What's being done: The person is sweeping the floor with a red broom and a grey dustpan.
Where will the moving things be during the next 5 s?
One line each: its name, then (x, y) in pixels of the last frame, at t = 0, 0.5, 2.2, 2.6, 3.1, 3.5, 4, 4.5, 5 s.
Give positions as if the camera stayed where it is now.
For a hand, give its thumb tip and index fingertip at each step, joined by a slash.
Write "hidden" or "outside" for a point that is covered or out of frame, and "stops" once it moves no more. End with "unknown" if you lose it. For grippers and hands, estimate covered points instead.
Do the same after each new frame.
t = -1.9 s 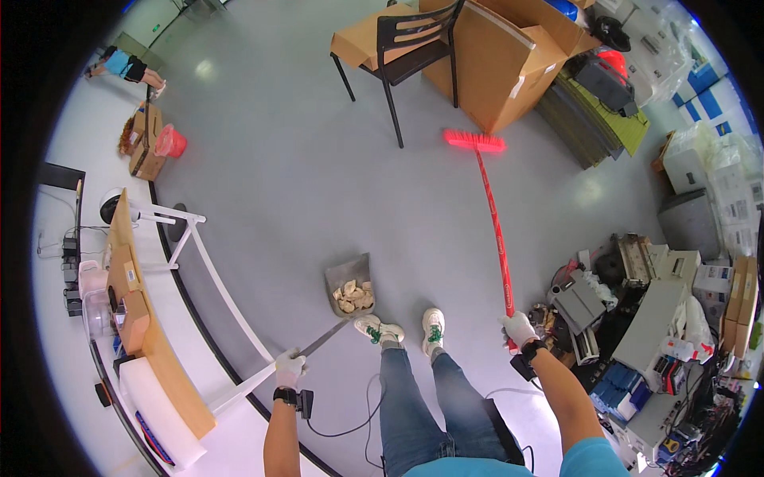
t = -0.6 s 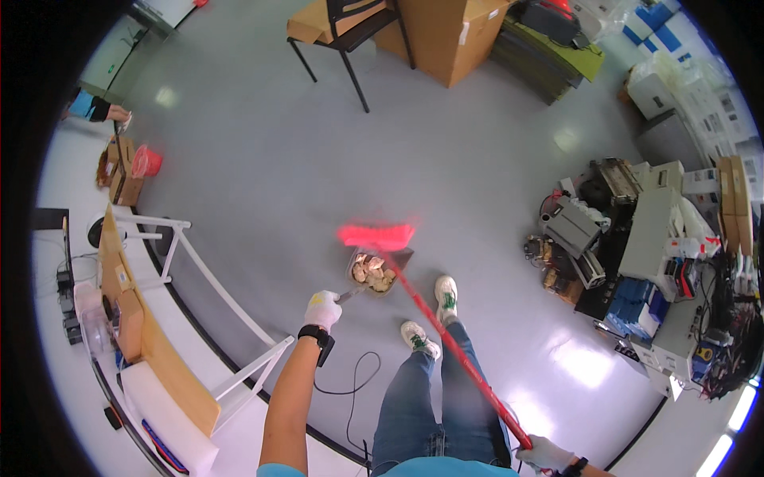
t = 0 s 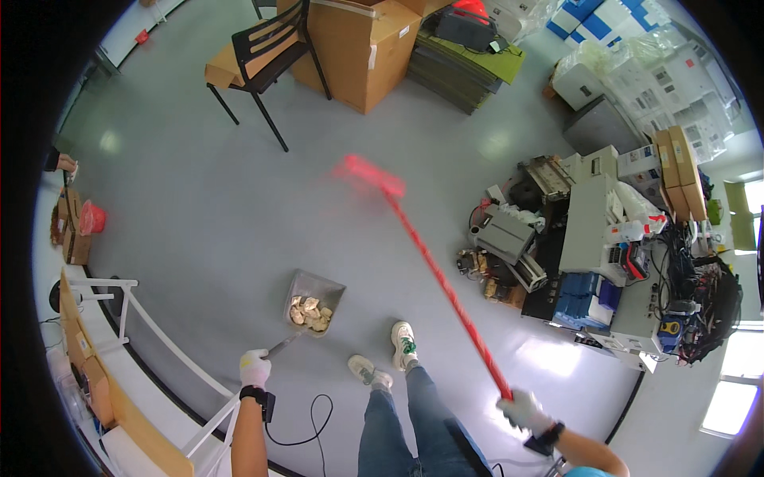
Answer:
red broom: (432, 265) (478, 229) (339, 390) (319, 320) (338, 377) (317, 421) (297, 460) (318, 464) outside
grey long-handled dustpan: (313, 304) (323, 300) (286, 349) (277, 367) (295, 398) (309, 417) (356, 476) outside outside
left hand: (270, 358)/(271, 351) (269, 356)/(272, 346) (275, 391)/(277, 384) (292, 406)/(293, 402) (306, 417)/(306, 414) (329, 432)/(326, 428) outside outside outside/(482, 475)
right hand: (504, 405)/(507, 406) (491, 346)/(500, 316) outside/(499, 462) (488, 394)/(470, 364) (490, 392)/(461, 379) (468, 398)/(437, 381) (382, 429)/(351, 427) (394, 434)/(371, 436) (427, 446)/(411, 454)

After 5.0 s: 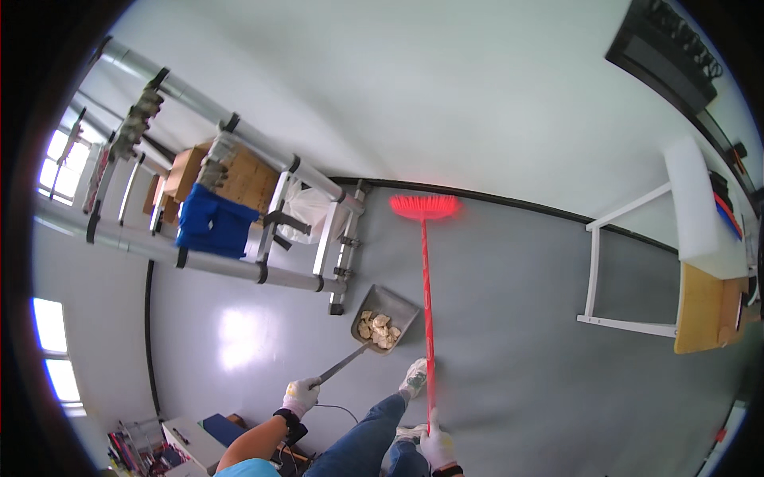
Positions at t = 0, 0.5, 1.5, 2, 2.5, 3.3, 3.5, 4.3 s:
red broom: (427, 292) (445, 362) (541, 383) (564, 351) (546, 370) outside outside (366, 475)
grey long-handled dustpan: (383, 321) (360, 368) (404, 357) (442, 319) (447, 323) (418, 348) (411, 359) (387, 428)
left hand: (316, 388)/(319, 382) (301, 416)/(305, 410) (316, 392)/(319, 385) (336, 344)/(340, 339) (347, 325)/(351, 321) (337, 366)/(344, 359) (338, 364)/(346, 359) (351, 412)/(358, 411)
right hand: (426, 433)/(438, 410) outside/(479, 472) outside (506, 454)/(500, 461) (478, 464)/(467, 470) outside outside outside

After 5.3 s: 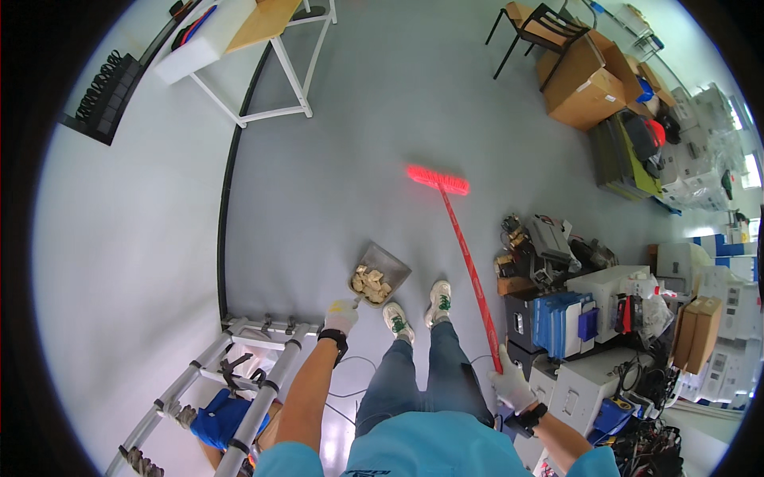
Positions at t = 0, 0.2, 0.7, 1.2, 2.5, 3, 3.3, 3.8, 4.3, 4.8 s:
red broom: (466, 255) (451, 308) (423, 288) (391, 312) (373, 322) (409, 369) (403, 408) (415, 439) (396, 453) (410, 452)
grey long-handled dustpan: (377, 275) (378, 275) (373, 278) (348, 291) (350, 399) (355, 457) (346, 473) (331, 468) (332, 466) (354, 471)
left hand: (352, 309)/(355, 306) (359, 311)/(360, 309) (348, 329)/(351, 323) (352, 331)/(352, 325) (353, 448)/(348, 437) outside outside outside outside outside
right hand: (494, 374)/(504, 348) (493, 429)/(503, 397) (509, 415)/(513, 380) (495, 417)/(490, 388) (471, 358)/(462, 343) (492, 414)/(498, 406) (480, 443)/(485, 440) outside outside outside

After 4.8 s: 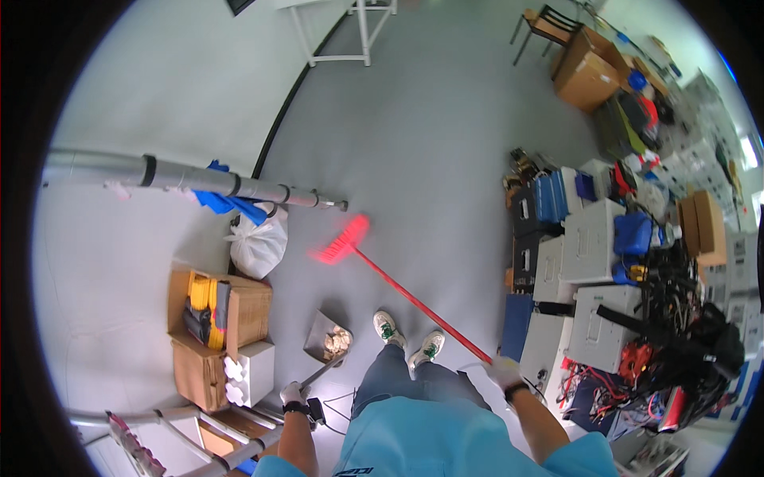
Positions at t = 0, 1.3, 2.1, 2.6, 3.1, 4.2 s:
red broom: (406, 292) (497, 339) (501, 334) (479, 350) (460, 410) (451, 434)
grey long-handled dustpan: (328, 339) (363, 331) (330, 353) (342, 354) (355, 368) (376, 356)
left hand: (301, 383)/(302, 385) (286, 372)/(286, 369) (269, 384)/(269, 384) (275, 385)/(276, 381) (290, 392)/(292, 389) (308, 384)/(309, 377)
right hand: (483, 363)/(493, 367) (479, 430)/(476, 436) (464, 396)/(456, 404) (450, 423)/(446, 428) outside outside

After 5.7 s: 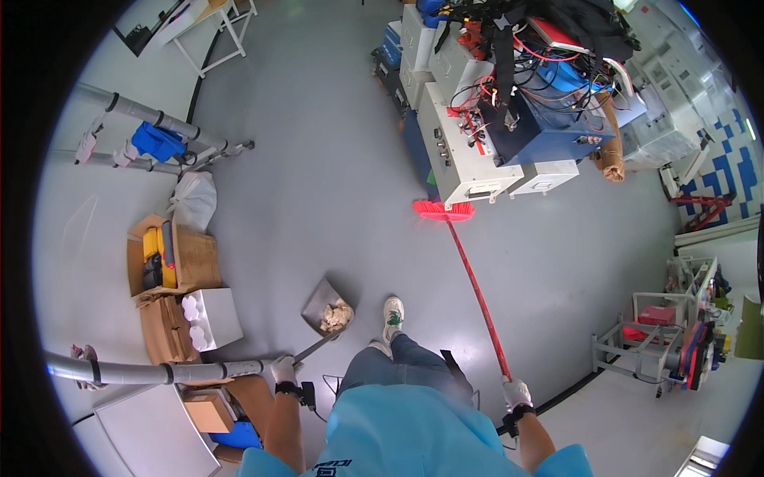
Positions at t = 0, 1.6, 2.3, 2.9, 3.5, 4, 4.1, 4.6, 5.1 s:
red broom: (473, 280) (299, 345) (428, 343) (368, 409) (390, 421) (359, 453) (345, 464) outside (311, 473)
grey long-handled dustpan: (328, 310) (330, 412) (413, 434) (428, 442) (401, 453) (397, 461) (395, 460) (393, 462) (389, 463)
left hand: (288, 360)/(289, 358) (362, 440)/(359, 436) (439, 447)/(435, 445) (454, 448)/(450, 446) (432, 455)/(427, 454) (422, 458)/(421, 454) stops
right hand: (504, 378)/(506, 386) (391, 335)/(406, 324) (537, 321)/(541, 312) (439, 368)/(443, 357) (451, 391)/(457, 381) (446, 420)/(453, 410) (423, 429)/(428, 423) (334, 464)/(338, 459) (345, 453)/(351, 450)

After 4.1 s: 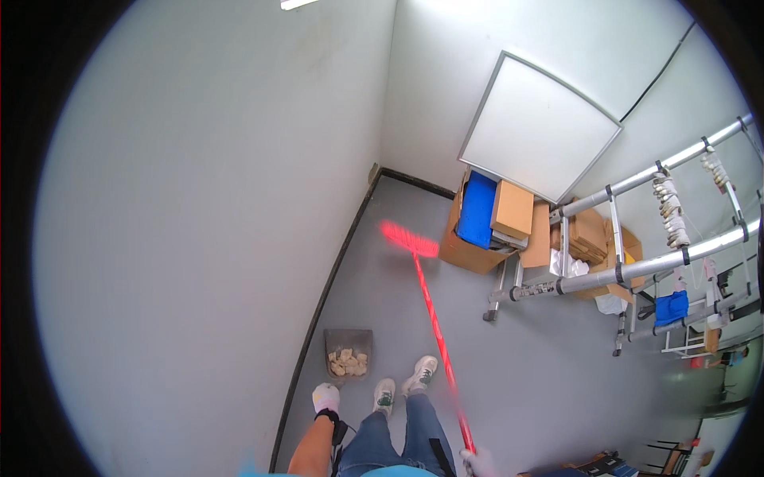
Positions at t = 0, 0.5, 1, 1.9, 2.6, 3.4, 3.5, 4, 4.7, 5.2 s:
red broom: (434, 322) (428, 245) (432, 263) (417, 259) (406, 317) (434, 347) (440, 380) (453, 443) (467, 401) (484, 408)
grey long-handled dustpan: (349, 355) (346, 349) (350, 346) (335, 349) (337, 350) (355, 362) (354, 366) (360, 382) stops
left hand: (331, 387)/(332, 387) (328, 395)/(330, 393) (335, 393)/(337, 391) (335, 398)/(336, 396) (336, 395)/(337, 393) (324, 394)/(326, 392) (322, 391)/(324, 390) (328, 419)/(330, 415) (329, 430)/(332, 425) (324, 419)/(328, 414)
right hand: (463, 452)/(464, 459) (435, 305)/(436, 315) (435, 328)/(433, 339) (424, 308)/(418, 319) (416, 401)/(406, 410) (460, 448)/(456, 454) outside outside outside outside

